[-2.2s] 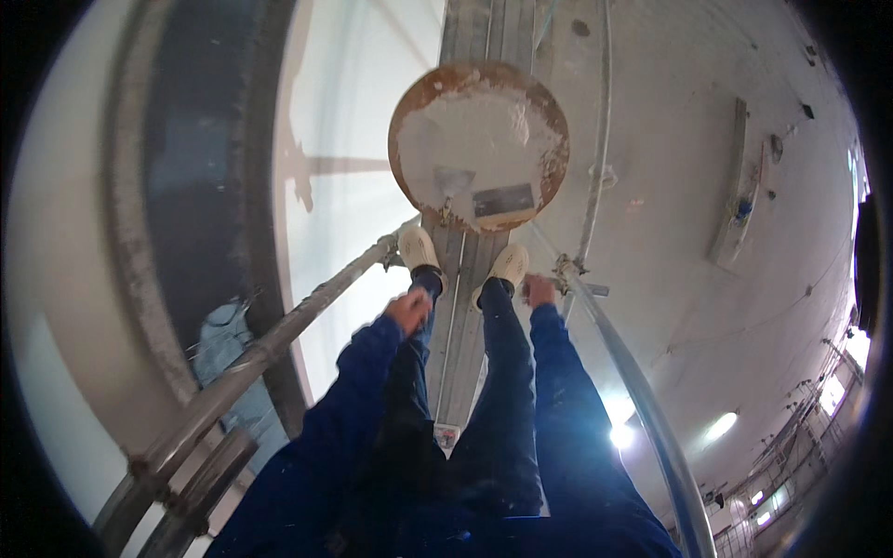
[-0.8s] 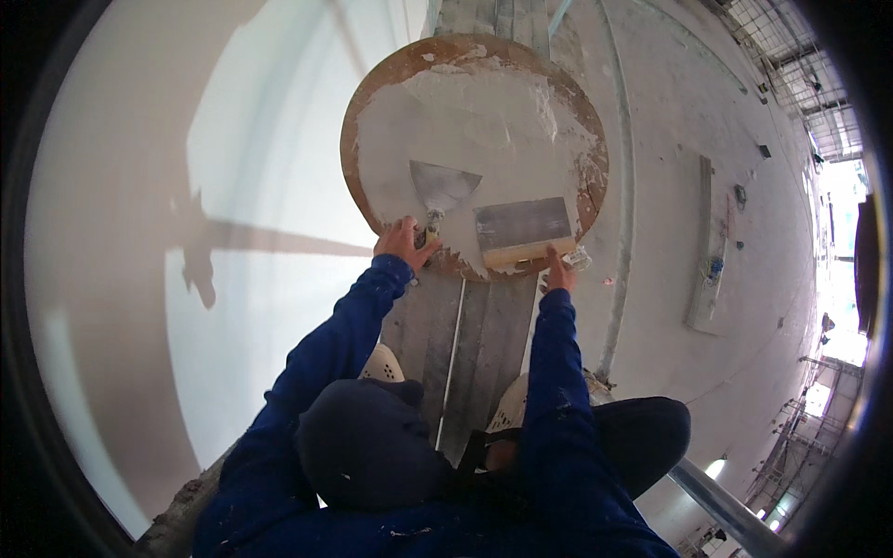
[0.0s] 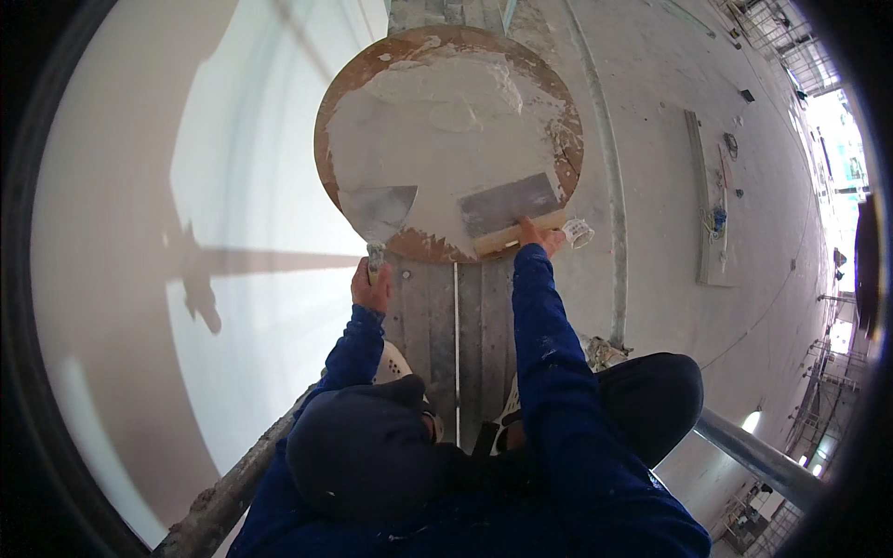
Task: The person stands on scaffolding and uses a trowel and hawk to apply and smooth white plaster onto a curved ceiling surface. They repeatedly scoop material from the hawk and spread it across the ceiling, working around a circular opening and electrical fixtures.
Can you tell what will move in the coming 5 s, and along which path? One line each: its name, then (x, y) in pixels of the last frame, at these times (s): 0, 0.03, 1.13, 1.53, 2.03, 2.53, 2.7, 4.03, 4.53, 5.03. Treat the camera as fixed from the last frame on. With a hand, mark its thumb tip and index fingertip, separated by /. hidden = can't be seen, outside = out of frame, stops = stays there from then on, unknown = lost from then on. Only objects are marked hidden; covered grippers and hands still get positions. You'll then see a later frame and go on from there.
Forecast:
round brown basin of white plaster: (448, 144) (448, 144) (448, 144) (448, 144) (448, 144) (455, 149) (453, 150) (492, 166) stops
triangular steel putty knife: (377, 227) (378, 227) (408, 246) (383, 214) (289, 184) (236, 216) (245, 228) (530, 414) (495, 343) (256, 327)
wide rectangular scraper with wooden grip: (512, 213) (516, 218) (444, 208) (581, 86) (277, 118) (332, 152) (338, 170) outside (490, 557) (321, 221)
left hand: (388, 264)/(384, 270) (388, 264)/(383, 270) (409, 281)/(410, 282) (423, 240)/(434, 237) (396, 205)/(414, 150) (298, 223)/(289, 182) (299, 242)/(290, 204) (560, 391)/(566, 346) (542, 333)/(548, 295) (287, 275)/(280, 245)
right hand: (523, 221)/(553, 231) (525, 223)/(552, 232) (577, 183)/(580, 165) (663, 88)/(660, 74) (494, 120)/(473, 126) (473, 271)/(468, 258) (475, 271)/(467, 264) (712, 365)/(714, 353) (657, 417)/(658, 397) (557, 286)/(585, 255)

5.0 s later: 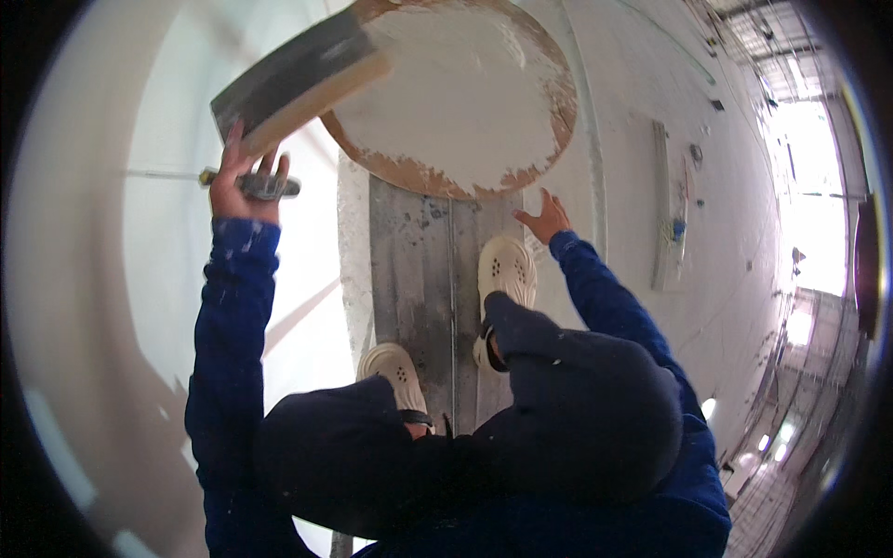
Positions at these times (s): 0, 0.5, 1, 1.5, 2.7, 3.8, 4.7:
round brown basin of white plaster: (446, 95) (437, 89) (432, 92) (418, 84) stops
triangular steel putty knife: (202, 177) (185, 287) (205, 294) (228, 334) (340, 238) (345, 169) (342, 157)
wide rectangular scraper with wooden grip: (299, 84) (267, 202) (295, 215) (300, 249) (468, 61) (472, 61) (498, 55)
left hand: (243, 150)/(239, 126) (227, 275)/(216, 242) (245, 282)/(240, 248) (282, 329)/(266, 281) (368, 295)/(366, 299) (356, 206)/(366, 212) (341, 183)/(358, 186)
right hand: (516, 216)/(543, 191) (457, 207)/(515, 166) (454, 205)/(509, 164) (360, 320)/(338, 288) (488, 66)/(460, 51) (497, 63)/(469, 49) (521, 81)/(519, 68)

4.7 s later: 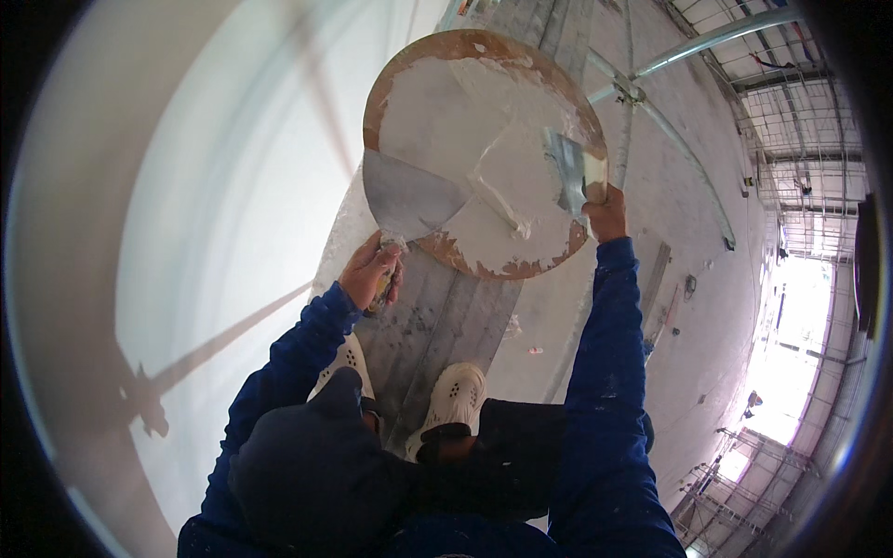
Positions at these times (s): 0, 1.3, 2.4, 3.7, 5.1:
triangular steel putty knife: (403, 215) (391, 177) (319, 223) (407, 207) (356, 212)
wide rectangular scraper with wooden grip: (575, 173) (486, 253) (578, 193) (517, 258) (487, 274)
left hand: (394, 244)/(404, 246) (385, 227)/(382, 189) (318, 252)/(315, 237) (381, 248)/(388, 256) (329, 238)/(345, 245)
right hand: (583, 207)/(587, 193) (511, 272)/(499, 255) (573, 218)/(581, 199) (512, 283)/(520, 258) (502, 285)/(481, 270)

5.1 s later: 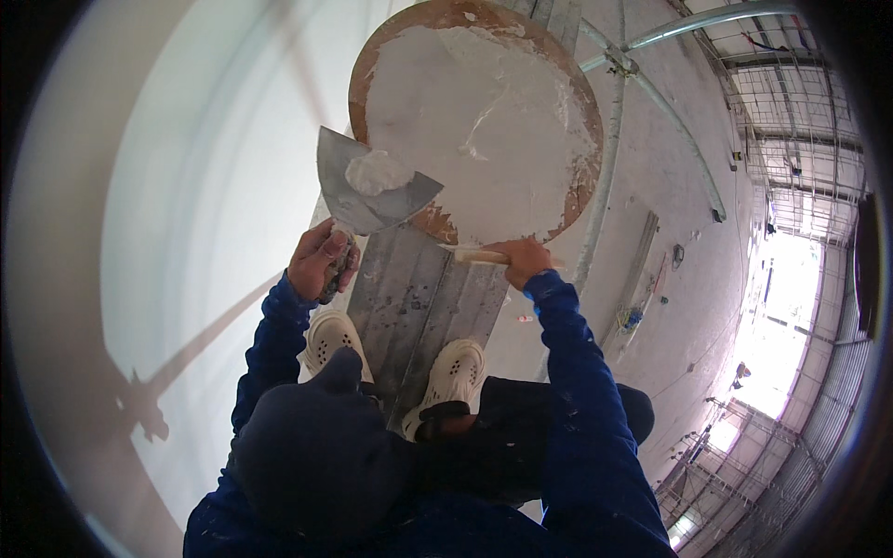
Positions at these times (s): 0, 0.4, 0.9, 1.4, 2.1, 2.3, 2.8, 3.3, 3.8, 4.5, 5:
triangular steel putty knife: (366, 199) (385, 222) (411, 220) (368, 176) (343, 182) (340, 179) (331, 177) (291, 196) (379, 205) (299, 187) (314, 191)
wide rectangular scraper with wooden grip: (495, 254) (562, 181) (566, 222) (552, 237) (483, 237) (483, 233) (484, 188) (516, 117) (558, 156) (495, 217) (468, 139)
left hand: (339, 230)/(354, 234) (359, 252)/(367, 266) (384, 256)/(391, 264) (338, 226)/(360, 223) (317, 224)/(339, 222) (314, 218)/(339, 220) (305, 217)/(330, 219) (273, 242)/(297, 240) (350, 247)/(364, 248) (284, 236)/(306, 224) (295, 232)/(315, 229)
right hand: (510, 265)/(488, 250) (563, 225)/(577, 185) (577, 257)/(584, 224) (548, 255)/(556, 243) (472, 232)/(484, 235) (473, 215)/(476, 222) (483, 159)/(485, 162) (525, 112)/(521, 111) (561, 205)/(571, 167) (505, 236)/(514, 214) (488, 161)/(468, 130)

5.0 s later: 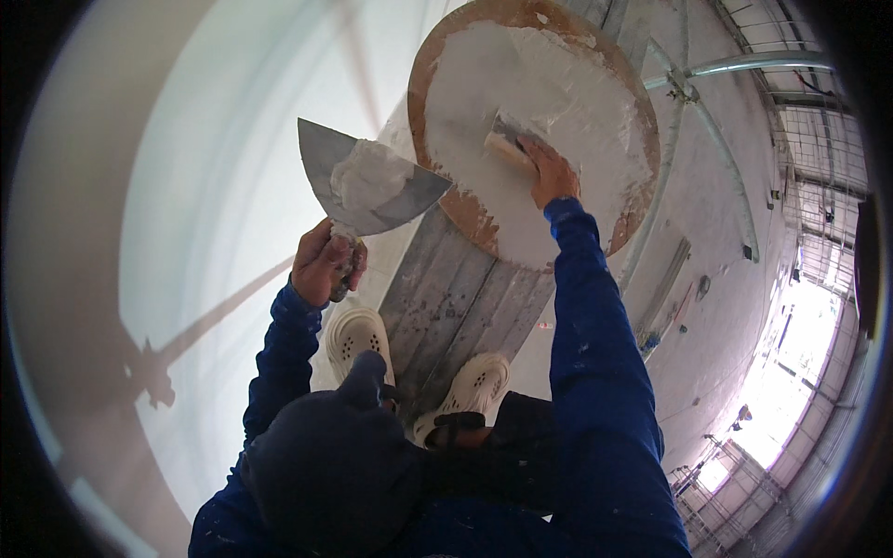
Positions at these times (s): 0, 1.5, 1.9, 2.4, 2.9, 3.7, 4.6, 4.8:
triangular steel putty knife: (363, 193) (447, 206) (459, 193) (454, 225) (380, 214) (435, 228) (353, 169) (435, 204)
wide rectangular scraper with wooden grip: (525, 151) (569, 237) (472, 254) (637, 253) (638, 148) (638, 254) (531, 222) (478, 245)
left hand: (339, 237)/(360, 232) (419, 265)/(433, 250) (427, 229)/(434, 183) (404, 238)/(430, 215) (370, 247)/(373, 229) (400, 276)/(416, 273) (371, 243)/(370, 222) (396, 230)/(405, 195)
right hand: (542, 176)/(525, 142) (561, 266)/(566, 242) (512, 271)/(502, 258) (665, 250)/(647, 231) (646, 156)/(650, 150) (614, 312)/(644, 266) (544, 258)/(539, 230) (509, 257)/(496, 243)

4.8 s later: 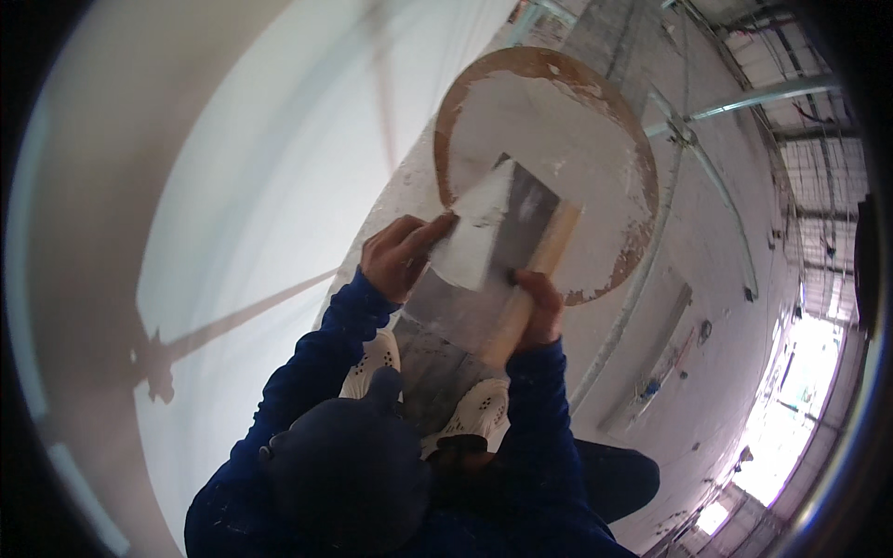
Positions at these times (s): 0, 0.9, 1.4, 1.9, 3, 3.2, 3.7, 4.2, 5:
triangular steel putty knife: (469, 227) (392, 240) (390, 225) (412, 218) (538, 235) (528, 237) (431, 205) (395, 204) (455, 241)
wide rectangular scraper with wooden grip: (502, 268) (549, 156) (515, 164) (524, 210) (636, 301) (618, 285) (571, 243) (514, 168) (627, 243)
left hand: (432, 249)/(444, 217) (388, 271)/(385, 255) (390, 256)/(387, 245) (408, 252)/(411, 247) (517, 269)/(520, 280) (504, 278)/(510, 285) (412, 239)/(427, 233) (374, 234)/(388, 236) (422, 283)/(436, 281)
right hand: (529, 278)/(517, 268) (553, 165)/(545, 138) (536, 171)/(526, 146) (551, 223)/(542, 207) (645, 351)/(647, 314) (611, 295)/(615, 267) (583, 247)/(593, 222) (529, 190)/(518, 156) (611, 285)/(633, 248)

